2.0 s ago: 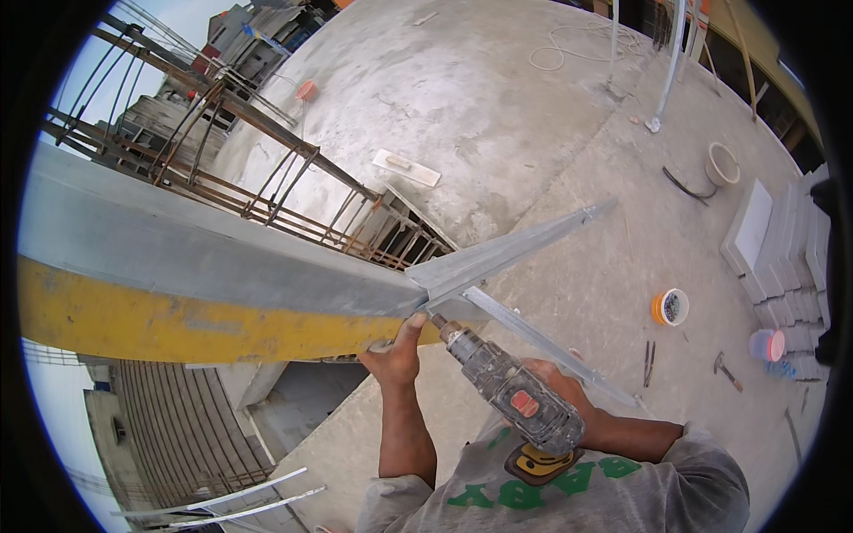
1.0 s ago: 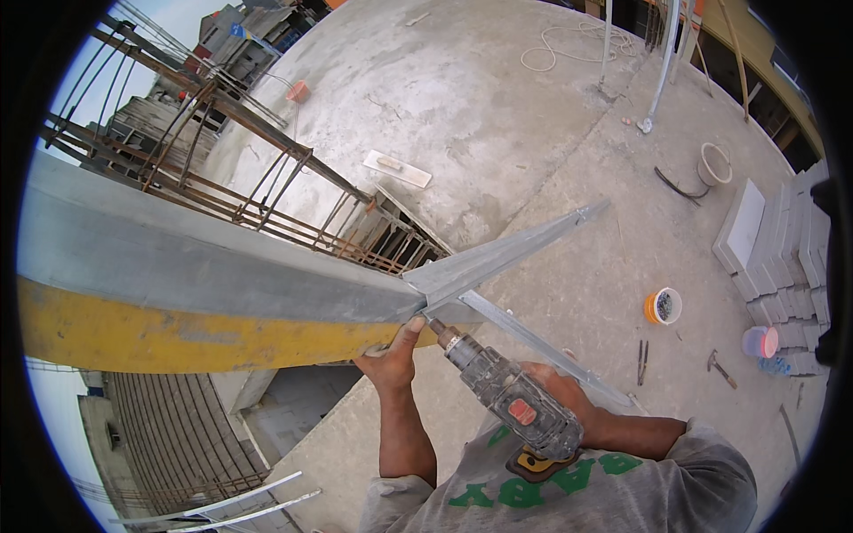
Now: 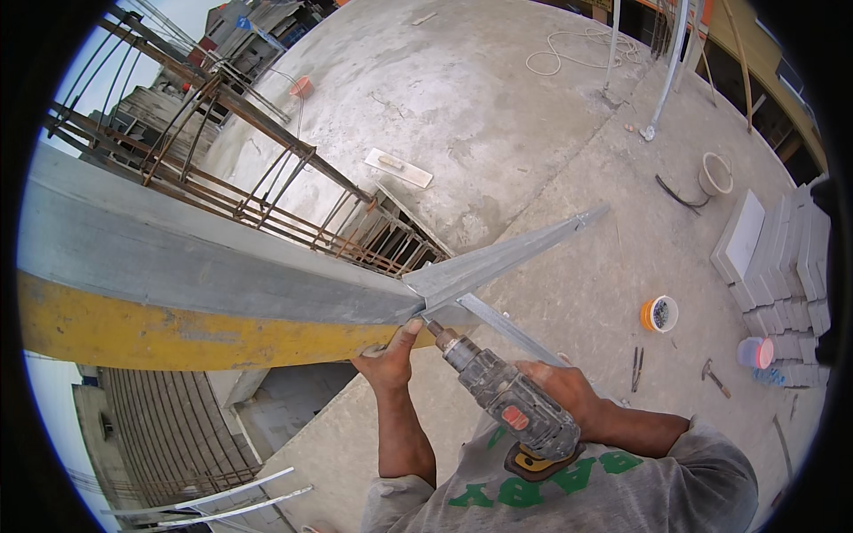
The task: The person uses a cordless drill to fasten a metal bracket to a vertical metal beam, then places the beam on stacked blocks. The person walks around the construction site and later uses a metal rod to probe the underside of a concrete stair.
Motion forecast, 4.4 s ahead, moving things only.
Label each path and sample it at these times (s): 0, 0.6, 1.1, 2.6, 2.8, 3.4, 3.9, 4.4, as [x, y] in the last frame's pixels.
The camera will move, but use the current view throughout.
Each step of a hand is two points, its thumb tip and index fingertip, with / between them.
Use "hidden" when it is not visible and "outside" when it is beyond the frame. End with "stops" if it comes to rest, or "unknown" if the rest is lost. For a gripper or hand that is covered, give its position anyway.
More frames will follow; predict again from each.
grey cordless drill: [513, 401] [515, 399] [517, 399] [522, 404] [522, 394] [517, 382] [524, 372] [520, 369]
long yellow spirit level: [220, 340] [217, 338] [217, 337] [221, 348] [220, 334] [214, 339] [132, 228] [150, 209]
left hand: [415, 323]/[370, 302] [415, 321]/[370, 300] [417, 321]/[366, 297] [418, 328]/[370, 307] [418, 320]/[364, 298] [419, 324]/[371, 301] [431, 318]/[396, 297] [431, 313]/[409, 299]
right hand: [516, 420]/[514, 370] [523, 409]/[519, 365] [527, 405]/[519, 362] [537, 403]/[526, 367] [540, 389]/[525, 357] [539, 370]/[520, 346] [548, 369]/[529, 340] [556, 359]/[533, 344]

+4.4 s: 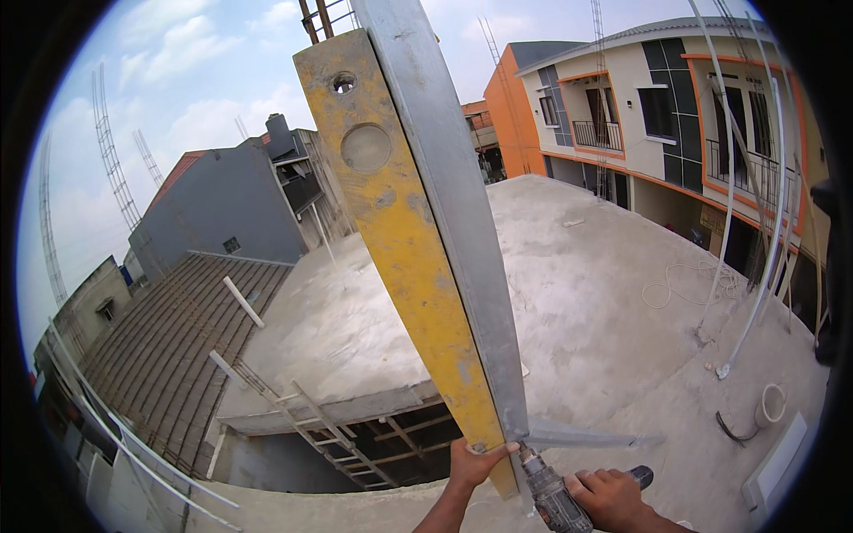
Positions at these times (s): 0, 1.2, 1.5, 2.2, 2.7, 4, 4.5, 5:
grey cordless drill: [556, 501] [579, 504] [569, 518] outside [576, 531] [566, 531] [579, 523] [585, 500]
long yellow spirit level: [417, 280] [425, 312] stops
small silver screw: hidden hidden hidden hidden hidden hidden [486, 494] [508, 449]
left hand: [515, 446]/[502, 433] [464, 442]/[454, 421] [460, 478]/[460, 465] [485, 495]/[495, 488] [492, 493]/[501, 490] [485, 492]/[490, 498] [417, 454]/[440, 452] [479, 403]/[508, 394]
right hand: [583, 502]/[573, 486] [581, 531]/[585, 508] outside/[569, 518] outside outside/[572, 529] outside/[565, 523] outside/[567, 529] [566, 527]/[567, 501]

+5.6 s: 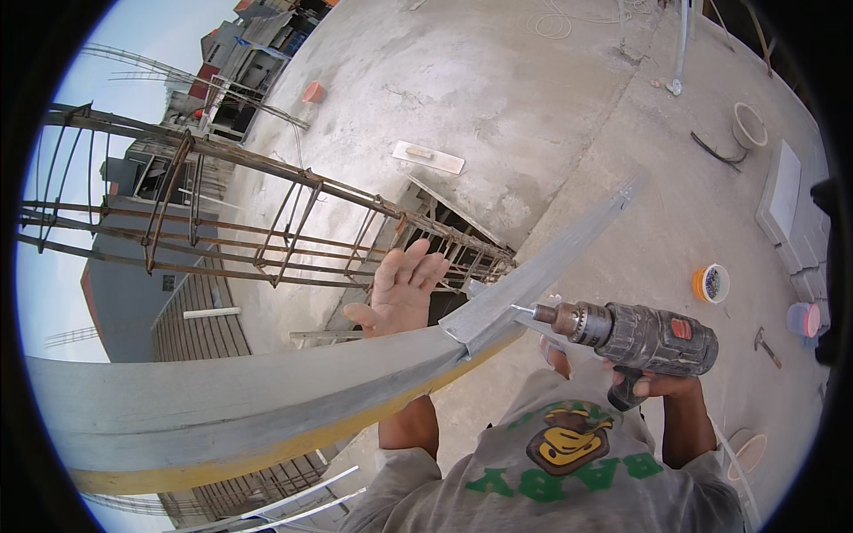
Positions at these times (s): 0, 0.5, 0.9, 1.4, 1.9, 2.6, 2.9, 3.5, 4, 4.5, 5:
grey cordless drill: [646, 340] [641, 319] [630, 293] [631, 272] [634, 262] [635, 266] [612, 262] [577, 249] [584, 250] [587, 253] [593, 252]
long yellow spirit level: [293, 448] [242, 449] [234, 465] [114, 420] [106, 418] [100, 423] [122, 447] stops
small silver screw: [522, 309] [505, 291] [485, 293] [482, 267] [481, 264] [478, 271] [459, 235] [440, 225] [451, 225] [453, 229] [459, 226]
left hand: [350, 309]/[398, 256] [395, 388]/[328, 364] [392, 390]/[339, 365] [421, 379]/[389, 363] [429, 382]/[398, 360] [438, 366]/[405, 343] [363, 397]/[376, 332] [476, 346]/[502, 304] [472, 336]/[512, 315] [467, 310]/[510, 292] [494, 336]/[528, 302]
right hand: [636, 400]/[620, 346] [633, 379]/[619, 332] [634, 347]/[627, 313] [632, 339]/[606, 266] [639, 327]/[609, 257] [639, 329]/[607, 259] [616, 327]/[593, 241] [584, 302]/[564, 226] [589, 301]/[567, 239] [590, 305]/[566, 250] [594, 305]/[571, 245]

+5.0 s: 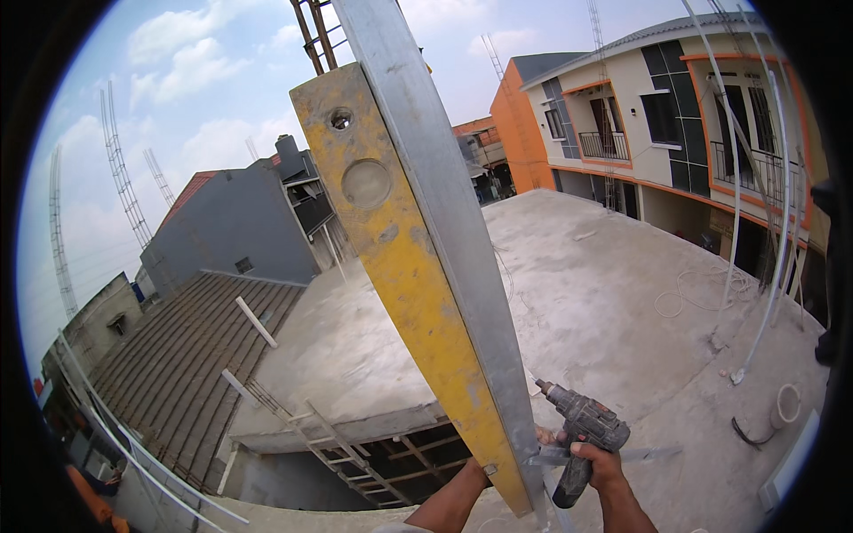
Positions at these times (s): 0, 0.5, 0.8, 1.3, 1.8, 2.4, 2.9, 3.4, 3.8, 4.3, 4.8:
grey cordless drill: [589, 422] [590, 422] [592, 420] [594, 414] [579, 408] [566, 393] [560, 383] [560, 383] [557, 378] [559, 381] [563, 390]
long yellow spirit level: [416, 301] [416, 301] [416, 301] [416, 301] hidden hidden hidden hidden hidden [494, 343] hidden
small silver screw: [533, 378] [537, 378] [539, 375] [513, 422] [499, 428] [498, 424] [500, 419] [500, 420] [499, 421] [498, 423] [496, 431]
left hand: [517, 437]/[542, 434] [518, 435]/[540, 436] [508, 438]/[531, 438] [476, 426]/[498, 430] [481, 421]/[498, 426] [476, 432]/[496, 429] [474, 435]/[497, 440] [478, 425]/[504, 432] [405, 412]/[447, 399] [471, 454]/[439, 429] [477, 454]/[453, 436]
right hand: [576, 450]/[579, 418] [581, 451]/[585, 417] [581, 447]/[579, 419] [608, 442]/[601, 419] [598, 433]/[585, 404] [587, 409]/[564, 392] [585, 398]/[554, 385] [584, 402]/[556, 388] [585, 396]/[548, 380] [587, 400]/[558, 387] [587, 405]/[563, 392]

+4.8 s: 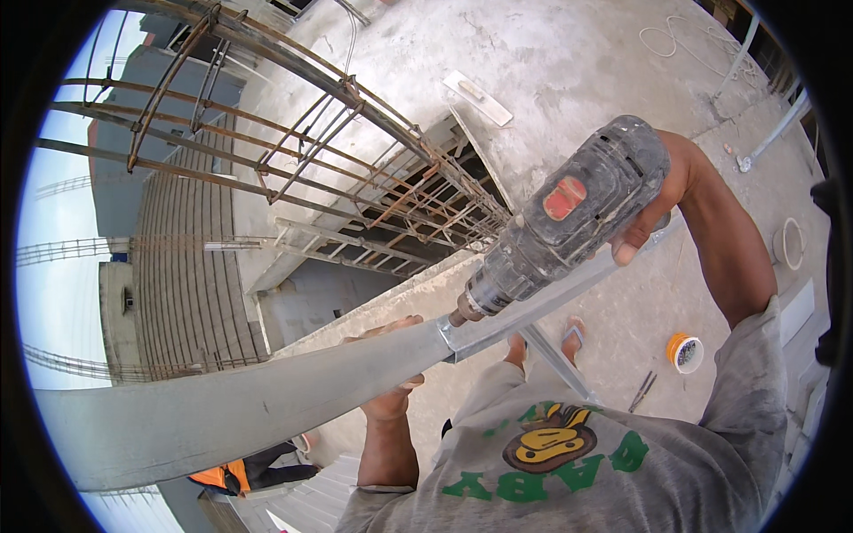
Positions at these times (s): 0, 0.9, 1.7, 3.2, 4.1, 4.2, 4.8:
grey cordless drill: [573, 217] [592, 244] [599, 254] [597, 264] [574, 208] [575, 199] [691, 264]
long yellow spirit level: hidden hidden hidden hidden [178, 222] [176, 211] [230, 119]
left hand: [421, 383]/[382, 329] [412, 383]/[374, 363] [418, 384]/[380, 363] [390, 362]/[391, 360] [433, 344]/[399, 308] [432, 342]/[400, 307] [433, 350]/[412, 303]
right hand: [622, 262]/[573, 222] [627, 279]/[582, 238] [627, 293]/[568, 238] [629, 300]/[576, 263] [606, 250]/[580, 222] [608, 249]/[583, 219] [681, 321]/[682, 243]

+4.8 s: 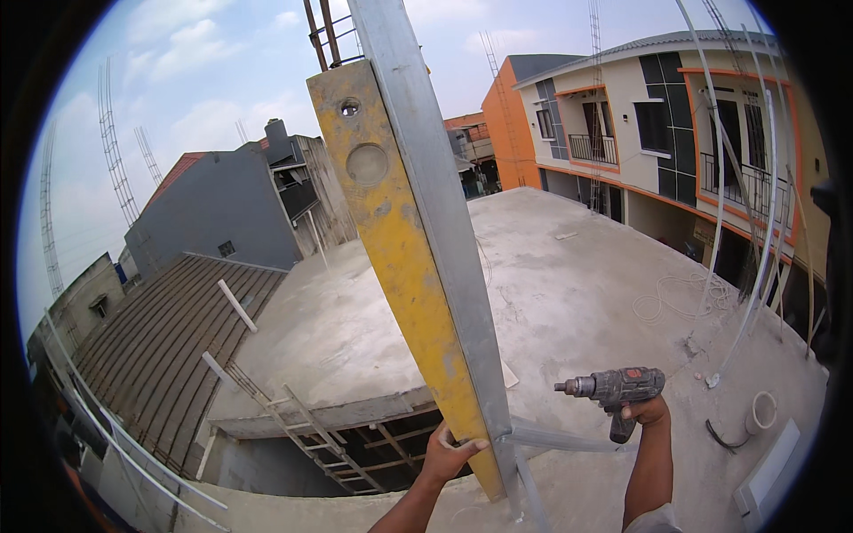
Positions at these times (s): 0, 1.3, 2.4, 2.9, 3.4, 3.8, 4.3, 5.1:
grey cordless drill: [621, 390] [639, 448] outside outside outside hidden hidden hidden
long yellow spirit level: [408, 289] [390, 296] [390, 296] [480, 325] [440, 390] [481, 462] outside hidden
left hand: [484, 441]/[474, 420] [483, 470]/[470, 448] [470, 480]/[457, 441] [492, 436]/[491, 421] [474, 487]/[473, 472] outside outside unknown
right hand: [622, 418]/[616, 385] [635, 467]/[640, 435] outside outside outside unknown

